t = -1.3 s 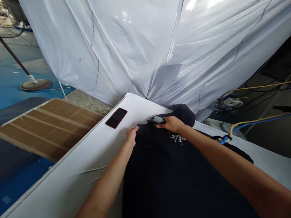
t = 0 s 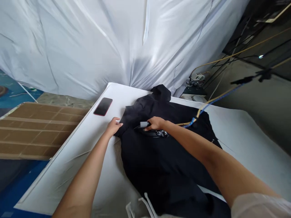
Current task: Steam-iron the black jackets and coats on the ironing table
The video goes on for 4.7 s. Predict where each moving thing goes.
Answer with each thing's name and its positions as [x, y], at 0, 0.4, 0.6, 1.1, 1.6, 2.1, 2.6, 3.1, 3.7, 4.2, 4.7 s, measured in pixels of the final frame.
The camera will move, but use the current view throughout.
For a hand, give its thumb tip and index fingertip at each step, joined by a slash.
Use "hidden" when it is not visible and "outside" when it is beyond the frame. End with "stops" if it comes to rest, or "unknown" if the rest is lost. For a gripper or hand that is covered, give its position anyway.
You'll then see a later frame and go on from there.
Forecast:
black jacket: [166, 148] [175, 156] [182, 160] [198, 174] [186, 162] [186, 162] [186, 162] [197, 167] [181, 157] [165, 143] [176, 145]
steam iron: [151, 130] [188, 155] [222, 173] [214, 183] [152, 145] [150, 143] [225, 174] [250, 182] [253, 183] stops
left hand: [122, 124]/[121, 120] [120, 128]/[118, 123] [121, 128]/[116, 124] [126, 146]/[117, 140] [100, 139]/[99, 134] [104, 138]/[105, 133] [153, 151]/[151, 144] [172, 185]/[171, 179] [172, 155]/[169, 153] [144, 144]/[143, 146] [145, 148]/[147, 146]
right hand: [146, 130]/[150, 126] [186, 156]/[185, 149] [218, 173]/[218, 169] [208, 179]/[209, 173] [141, 146]/[148, 140] [138, 142]/[147, 137] [217, 162]/[222, 164] [249, 165]/[259, 169] unknown

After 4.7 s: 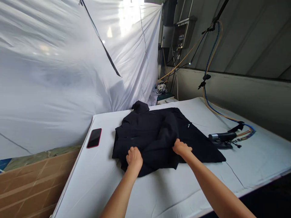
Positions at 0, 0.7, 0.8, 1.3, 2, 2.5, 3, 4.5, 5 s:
black jacket: [159, 138] [160, 139] [159, 135] [149, 131] [157, 131] [159, 139] [158, 139] [159, 139] [156, 139]
left hand: [139, 153]/[141, 151] [160, 154]/[156, 143] [158, 151]/[156, 143] [136, 123]/[135, 118] [136, 122]/[134, 119] [154, 117]/[149, 108] [146, 132]/[152, 135] [163, 143]/[160, 134] [152, 128]/[151, 125]
right hand: [171, 141]/[174, 138] [159, 126]/[164, 121] [159, 125]/[164, 122] [144, 104]/[147, 105] [169, 106]/[166, 106] [169, 115]/[166, 118] unknown

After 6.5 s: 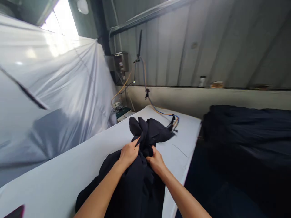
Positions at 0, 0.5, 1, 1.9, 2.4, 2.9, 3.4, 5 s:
black jacket: [136, 163] outside [286, 149] outside outside [288, 153] [262, 135] hidden
left hand: [138, 144]/[141, 135] [265, 104]/[265, 91] [241, 125]/[229, 120] [249, 121]/[237, 117] [253, 127]/[239, 120] [252, 131]/[241, 124] [216, 128]/[215, 122] outside
right hand: [148, 158]/[145, 146] outside/[284, 106] outside outside outside outside [241, 115]/[250, 120] [25, 217]/outside

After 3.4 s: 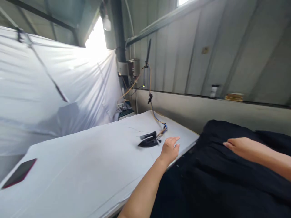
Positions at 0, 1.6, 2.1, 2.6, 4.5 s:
left hand: [178, 144]/[181, 138] [9, 195]/[15, 192] [7, 172]/[9, 169] [7, 173]/[8, 170] [1, 183]/[2, 176]
right hand: [221, 138]/[232, 146] [30, 166]/[23, 167] unknown

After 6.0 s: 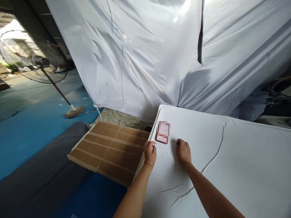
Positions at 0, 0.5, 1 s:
left hand: [153, 145]/[156, 144] [108, 214]/[115, 208] unknown
right hand: [179, 145]/[175, 141] [164, 155]/[163, 152] [79, 210]/[79, 204]

